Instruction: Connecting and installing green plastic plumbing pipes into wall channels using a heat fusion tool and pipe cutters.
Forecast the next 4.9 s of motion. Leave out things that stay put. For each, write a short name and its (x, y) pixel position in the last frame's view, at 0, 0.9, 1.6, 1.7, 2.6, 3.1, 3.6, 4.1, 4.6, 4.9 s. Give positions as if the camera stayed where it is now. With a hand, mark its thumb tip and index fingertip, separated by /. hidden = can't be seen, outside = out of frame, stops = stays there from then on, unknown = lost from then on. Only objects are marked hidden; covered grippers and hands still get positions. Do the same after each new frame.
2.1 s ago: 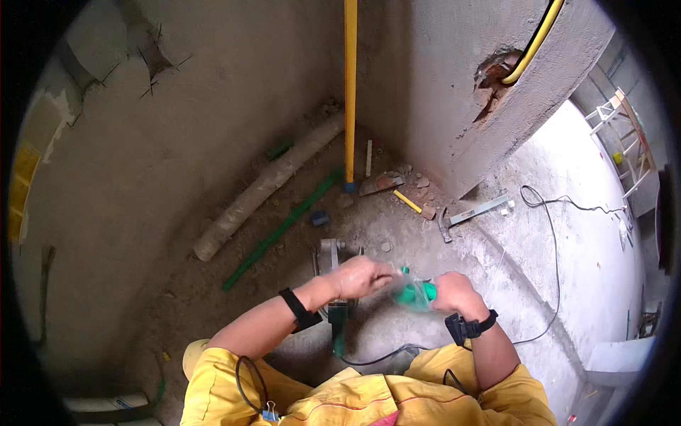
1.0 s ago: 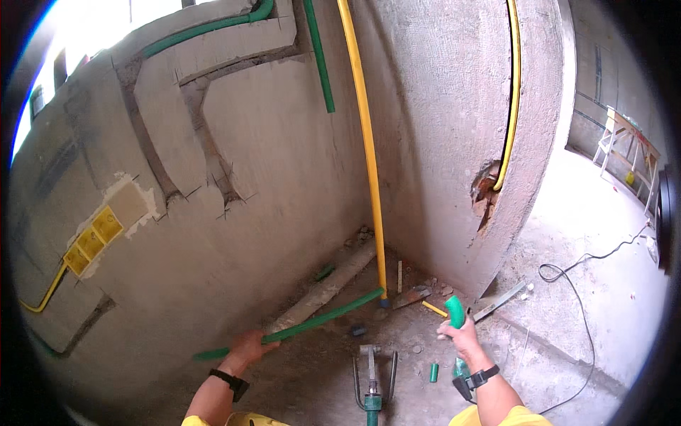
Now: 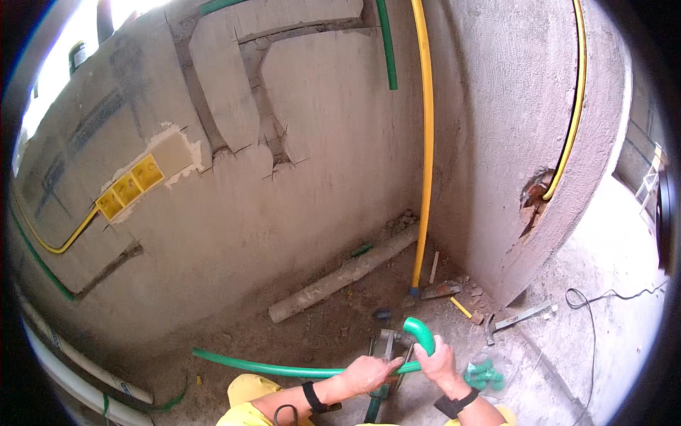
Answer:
long green plastic pipe: (309, 373) (296, 353) (297, 331) (297, 328) (302, 351) (301, 357) (306, 356) (303, 356) stops
green elbow fitting: (421, 332) (421, 349) (411, 345) (414, 346) (415, 385) stops
heat fusion welding tool: (381, 386) (381, 386) (381, 386) (384, 379) (381, 398) stops
left hand: (397, 380)/(399, 363) (357, 345)/(355, 335) (371, 337)/(367, 332) (372, 337)/(368, 331) (356, 378)/(353, 371) (353, 385)/(352, 376) stops
right hand: (416, 347)/(428, 347) (422, 349)/(420, 357) (408, 337)/(407, 344) (410, 337)/(408, 343) (405, 385)/(404, 381) (406, 384)/(402, 384) (404, 383)/(399, 387) (403, 381)/(403, 392) (403, 384)/(401, 389) (402, 383)/(405, 387)

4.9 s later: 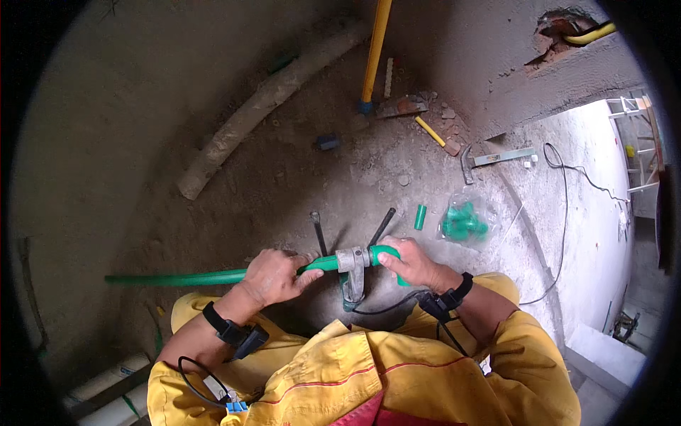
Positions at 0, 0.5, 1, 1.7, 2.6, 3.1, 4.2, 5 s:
left hand: (319, 274)/(311, 262) (307, 279)/(272, 282) (310, 280)/(275, 279) (310, 279)/(276, 276) (317, 281)/(280, 279) (316, 279)/(281, 276) (315, 274)/(277, 274) (316, 275)/(275, 276)
right hand: (379, 256)/(382, 256) (384, 252)/(382, 264) (379, 265)/(386, 271) (379, 273)/(386, 263) (385, 281)/(380, 276) (382, 279)/(379, 276) (381, 266)/(382, 257) (380, 276)/(377, 272)

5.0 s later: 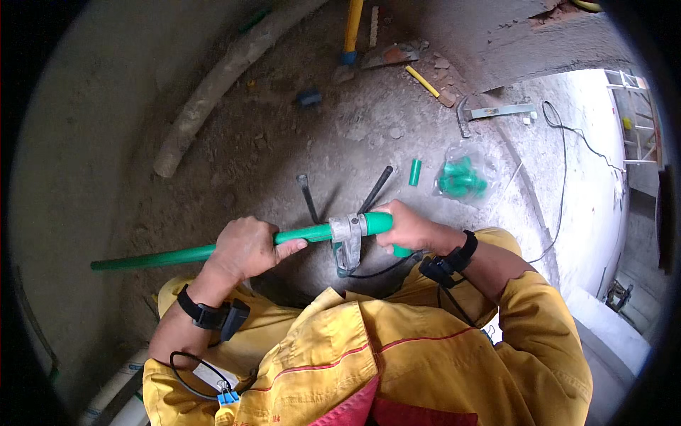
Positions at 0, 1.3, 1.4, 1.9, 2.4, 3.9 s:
green elbow fitting: (385, 224) (391, 220) (391, 219) (384, 216) (376, 212) (379, 206)
left hand: (306, 246)/(261, 250) (313, 249)/(271, 249) (313, 248)/(271, 248) (302, 240)/(270, 238) (305, 243)/(285, 229) (306, 237)/(276, 238)
right hand: (377, 240)/(373, 235) (385, 231)/(380, 228) (384, 230)/(379, 226) (374, 231)/(374, 225) (371, 225)/(371, 217) (373, 217)/(375, 205)

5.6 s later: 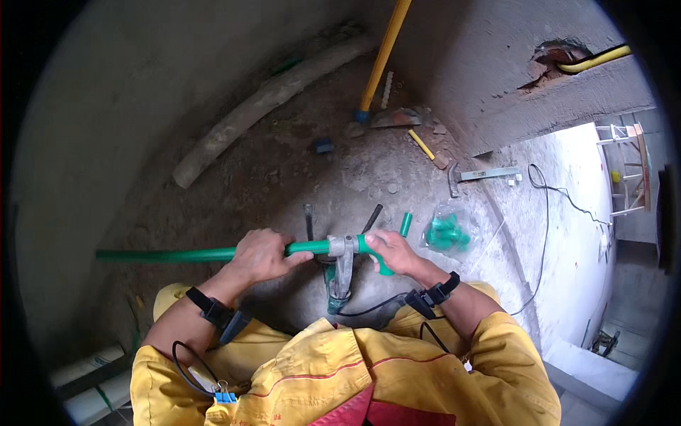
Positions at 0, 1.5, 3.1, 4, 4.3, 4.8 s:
long green plastic pipe: (216, 255) (207, 212) (183, 209) (222, 333) (221, 332) (224, 337)
green elbow fitting: (375, 249) (380, 224) (291, 276) (372, 294) (370, 294) (373, 311)
heat fusion welding tool: (339, 277) (332, 252) (324, 234) (331, 243) stops
left hand: (310, 257)/(284, 254) (297, 203)/(280, 195) (260, 178)/(237, 182) (266, 338)/(235, 329) (266, 335)/(237, 328) (272, 348)/(239, 338)
right hand: (367, 236)/(361, 245) (377, 228)/(375, 229) (293, 285)/(302, 271) (369, 301)/(359, 299) (366, 302)/(356, 301) (366, 326)/(356, 308)

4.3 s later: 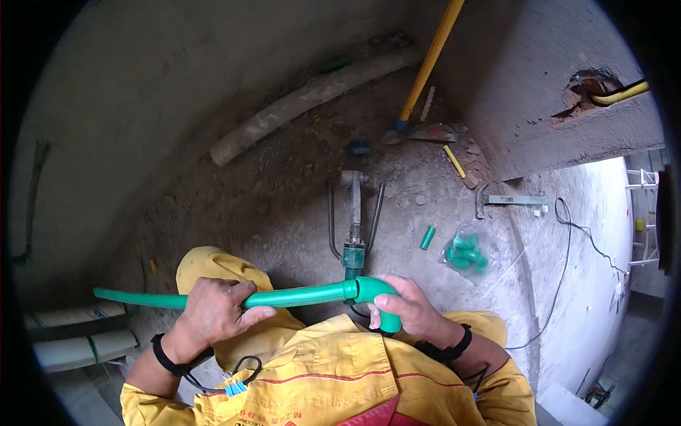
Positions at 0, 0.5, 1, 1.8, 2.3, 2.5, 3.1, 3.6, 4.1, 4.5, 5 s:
long green plastic pipe: (229, 301) (230, 307) (229, 309) (228, 301) (231, 306) (229, 303) (371, 303) (391, 294) (387, 279) (634, 211) hidden
green elbow fitting: (381, 292) (381, 310) (371, 321) (373, 312) (373, 317) (373, 315) (524, 268) (531, 257) (518, 252) hidden hidden
left hand: (272, 313)/(245, 302) (275, 326)/(245, 311) (277, 333)/(242, 317) (282, 327)/(249, 309) (281, 331)/(250, 311) (281, 329)/(251, 310) (258, 328)/(238, 306) (239, 310)/(214, 296) (242, 296)/(217, 284) (410, 244)/(410, 202) (244, 209)/(242, 195)
right hand: (376, 299)/(366, 297) (371, 323)/(366, 305) (360, 335)/(359, 312) (360, 326)/(356, 307) (361, 331)/(358, 309) (361, 329)/(359, 306) (513, 290)/(518, 263) (542, 227)/(532, 226) (535, 222)/(522, 220) unknown

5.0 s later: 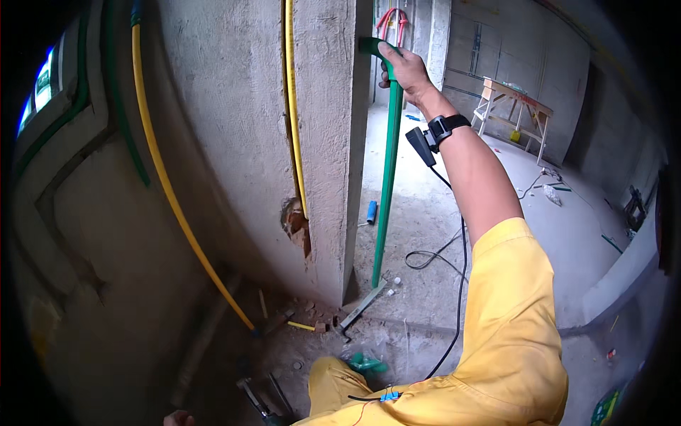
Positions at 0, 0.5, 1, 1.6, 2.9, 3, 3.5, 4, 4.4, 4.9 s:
long green plastic pipe: (388, 179) (385, 179) (384, 181) (378, 198) (281, 292) (279, 294) (277, 302) (303, 281) (385, 210) (383, 201)
green elbow fitting: (383, 53) (393, 53) (393, 53) (399, 56) (353, 112) (350, 113) (352, 115) (373, 103) (395, 74) (393, 75)
left hand: (189, 417)/(186, 412) (182, 404)/(183, 402) (186, 397)/(186, 393) (251, 382)/(246, 375) (254, 391)/(254, 390) (254, 394)/(255, 393) (253, 395)/(255, 399) (269, 386)/(264, 380) (261, 385)/(253, 372) (257, 412)/(251, 404)
right hand: (382, 43)/(378, 54) (387, 40)/(384, 49) (385, 40)/(384, 49) (406, 34)/(385, 51) (360, 78)/(331, 85) (356, 77)/(329, 86) (357, 81)/(332, 89) (380, 79)/(362, 96) (393, 58)/(394, 73) (383, 60)/(386, 70)

